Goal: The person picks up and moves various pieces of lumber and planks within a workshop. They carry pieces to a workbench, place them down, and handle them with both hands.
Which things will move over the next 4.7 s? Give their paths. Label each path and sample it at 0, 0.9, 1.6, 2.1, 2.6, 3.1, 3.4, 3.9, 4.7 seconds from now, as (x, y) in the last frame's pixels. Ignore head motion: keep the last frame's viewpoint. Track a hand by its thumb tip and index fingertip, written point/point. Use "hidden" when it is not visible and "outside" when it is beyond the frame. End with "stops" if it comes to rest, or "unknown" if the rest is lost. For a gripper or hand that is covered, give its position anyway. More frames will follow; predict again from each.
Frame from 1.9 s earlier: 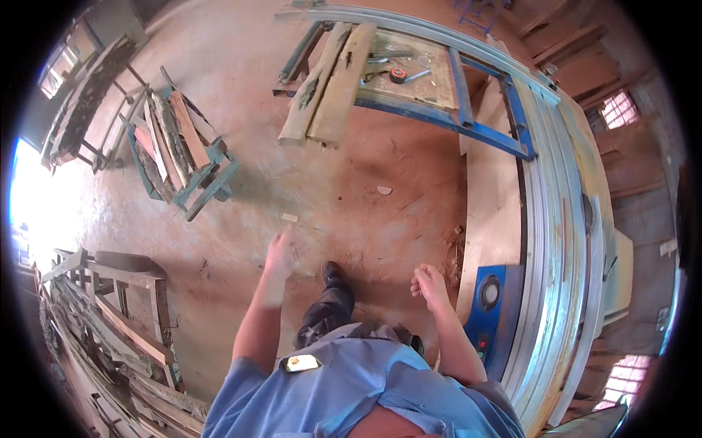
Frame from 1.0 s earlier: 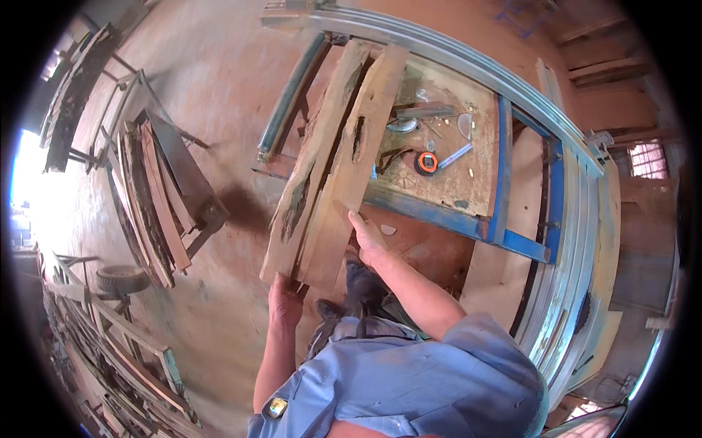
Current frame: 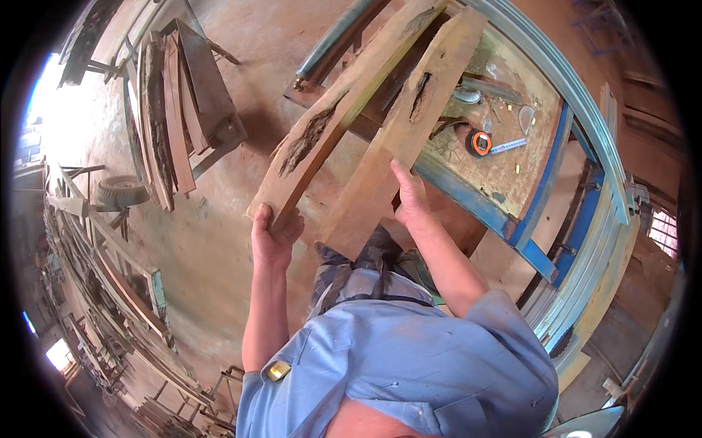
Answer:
rough bark-edged plank: (342, 104) (351, 87) (354, 92) (357, 98) (353, 88) (354, 89) (367, 71) (356, 81) (346, 107)
plank with a dark knot hole: (406, 129) (416, 119) (407, 115) (399, 114) (395, 103) (385, 107) (383, 96) (371, 106) (369, 124)
left hand: (261, 207)/(285, 204) (271, 209)/(294, 209) (293, 223)/(298, 205) (308, 232)/(297, 213) (279, 234)/(285, 215) (304, 244)/(264, 217) (296, 228)/(270, 206) (283, 220)/(278, 206) (314, 238)/(279, 211)
right hand: (393, 160)/(390, 155) (386, 161)/(385, 158) (366, 161)/(379, 148) (360, 154)/(358, 153) (346, 163)/(376, 149) (353, 153)/(374, 157) (348, 149)/(369, 149) (403, 106)/(388, 117) (432, 76)/(407, 72)

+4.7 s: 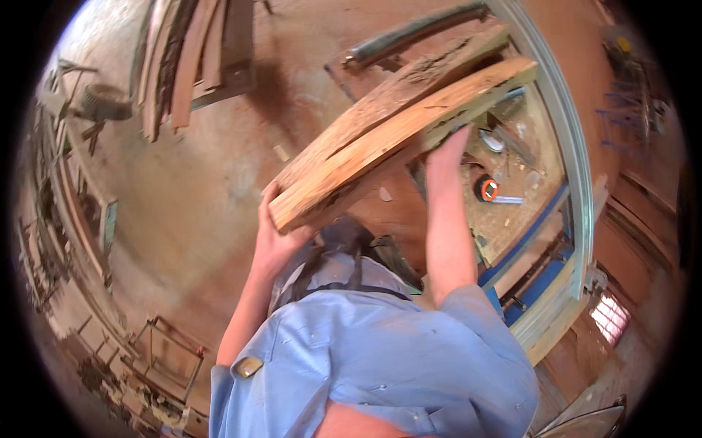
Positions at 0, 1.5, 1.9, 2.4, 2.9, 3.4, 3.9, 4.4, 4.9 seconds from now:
rough bark-edged plank: (378, 106) (400, 125) (395, 128) (402, 124) (403, 118) (397, 118) (409, 115) (409, 113) (400, 120)
plank with a dark knot hole: (404, 137) (446, 172) (446, 173) (425, 151) (420, 147) (418, 141) (418, 146) (418, 147) (399, 178)
left hand: (311, 229)/(276, 186) (328, 250)/(305, 221) (327, 250)/(296, 215) (326, 254)/(288, 202) (330, 247)/(290, 194) (329, 239)/(284, 189) (334, 227)/(292, 184) (335, 233)/(286, 183) (343, 245)/(285, 187)
right hand: (472, 114)/(448, 99) (466, 137)/(457, 127) (466, 141)/(458, 135) (461, 138)/(444, 132) (469, 124)/(448, 115) (474, 124)/(452, 115) (469, 126)/(448, 118) (472, 138)/(454, 126) unknown

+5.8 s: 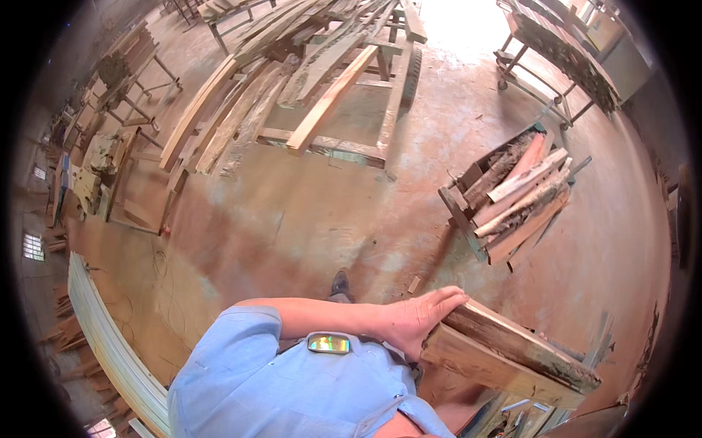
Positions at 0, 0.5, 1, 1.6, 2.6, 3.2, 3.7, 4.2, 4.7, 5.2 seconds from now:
rough bark-edged plank: (526, 344) (434, 190) (343, 131) (342, 116) (353, 100) stops
plank with a dark knot hole: (505, 369) (431, 228) (359, 142) (357, 121) (381, 125) (381, 116) stops
long wide wooden slab: (280, 27) (280, 27) (280, 27) (280, 27) (280, 27) (280, 27) (280, 27) (280, 27) (262, 13) (274, 15)
left hand: (429, 357)/(466, 296) (331, 282)/(314, 213) (320, 223)/(280, 216) (336, 183)/(290, 173) (308, 197)/(285, 176) (215, 230)/(205, 220) (192, 196)/(188, 191) (191, 155)/(191, 152) (189, 161)/(190, 154) (185, 172)/(186, 165)

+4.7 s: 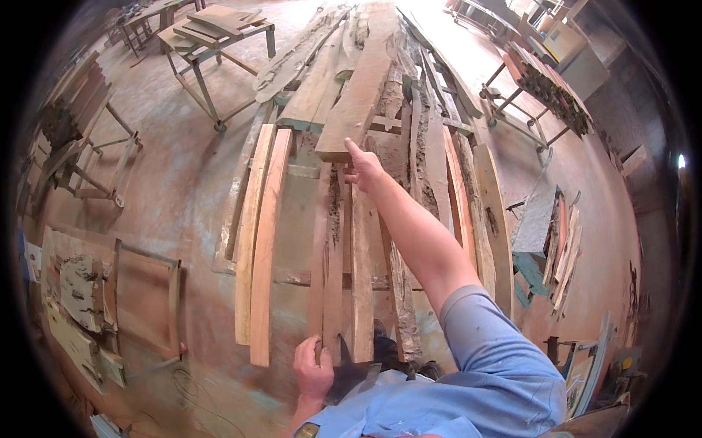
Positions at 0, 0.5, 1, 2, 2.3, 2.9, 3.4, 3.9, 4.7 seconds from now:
long wide wooden slab: (367, 77) (368, 79) (373, 79) (427, 127) (425, 176) (396, 205) (450, 301) (463, 371) (420, 375)
left hand: (326, 351)/(318, 340) (312, 360)/(305, 349) (288, 391)/(279, 386) (286, 365)/(276, 353) (366, 311)/(365, 299) (311, 337)/(322, 328) (378, 405)/(380, 391) outside/(409, 434) outside
right hand: (347, 140)/(350, 156) (350, 123)/(348, 134) (351, 125)/(353, 135) (436, 221)/(424, 231) (428, 292)/(414, 295) (342, 347)/(335, 341) (405, 405)/(395, 394) outside/(416, 435) outside

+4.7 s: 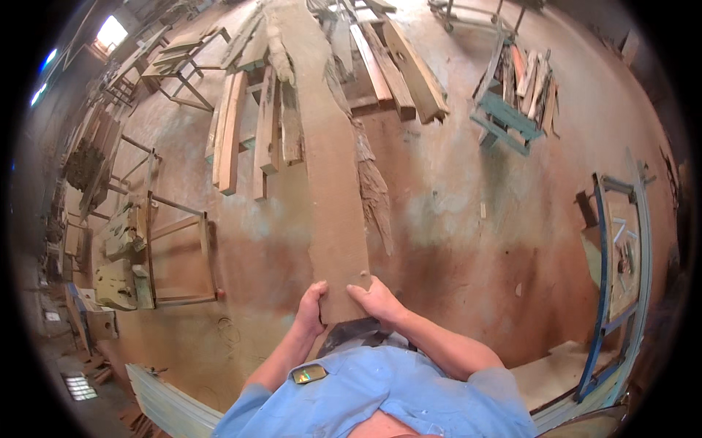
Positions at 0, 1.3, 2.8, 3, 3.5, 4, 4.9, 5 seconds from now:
long wide wooden slab: (327, 148) (331, 190) hidden hidden hidden hidden hidden hidden
left hand: (323, 284)/(335, 280) (300, 258)/(303, 263) outside outside outside outside outside outside
right hand: (349, 287)/(352, 281) (428, 337)/(420, 334) outside outside outside outside outside outside

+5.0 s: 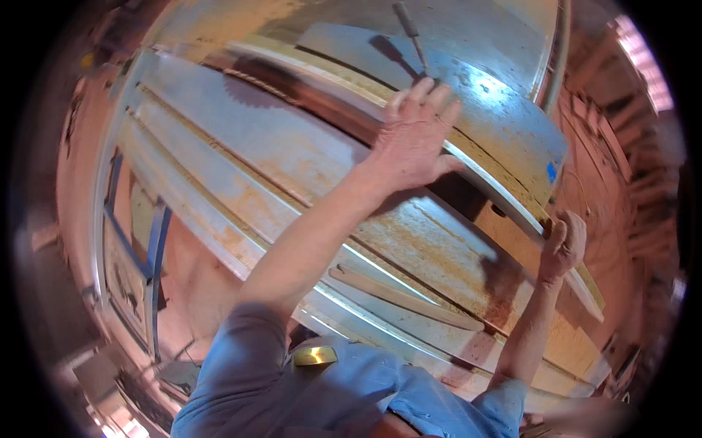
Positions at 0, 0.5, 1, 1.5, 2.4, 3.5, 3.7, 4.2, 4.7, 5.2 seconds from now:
metal saw rip fence: (466, 148) (495, 125) (494, 120) (492, 124) (649, 148) (638, 190) stops
left hand: (461, 163)/(458, 102) (469, 111)/(474, 64) (489, 133)/(495, 84) (416, 77)/(411, 64) (647, 244)/(645, 239) (205, 218)/(217, 218) (218, 209)/(228, 208) stops
right hand: (563, 219)/(565, 213) (570, 149)/(571, 157) (573, 140)/(573, 178) (574, 145)/(571, 172) (574, 229)/(571, 224) (498, 388)/(499, 387) (500, 390)/(494, 384) (494, 391)/(493, 381) (495, 393)/(491, 384) (494, 388)/(494, 382)

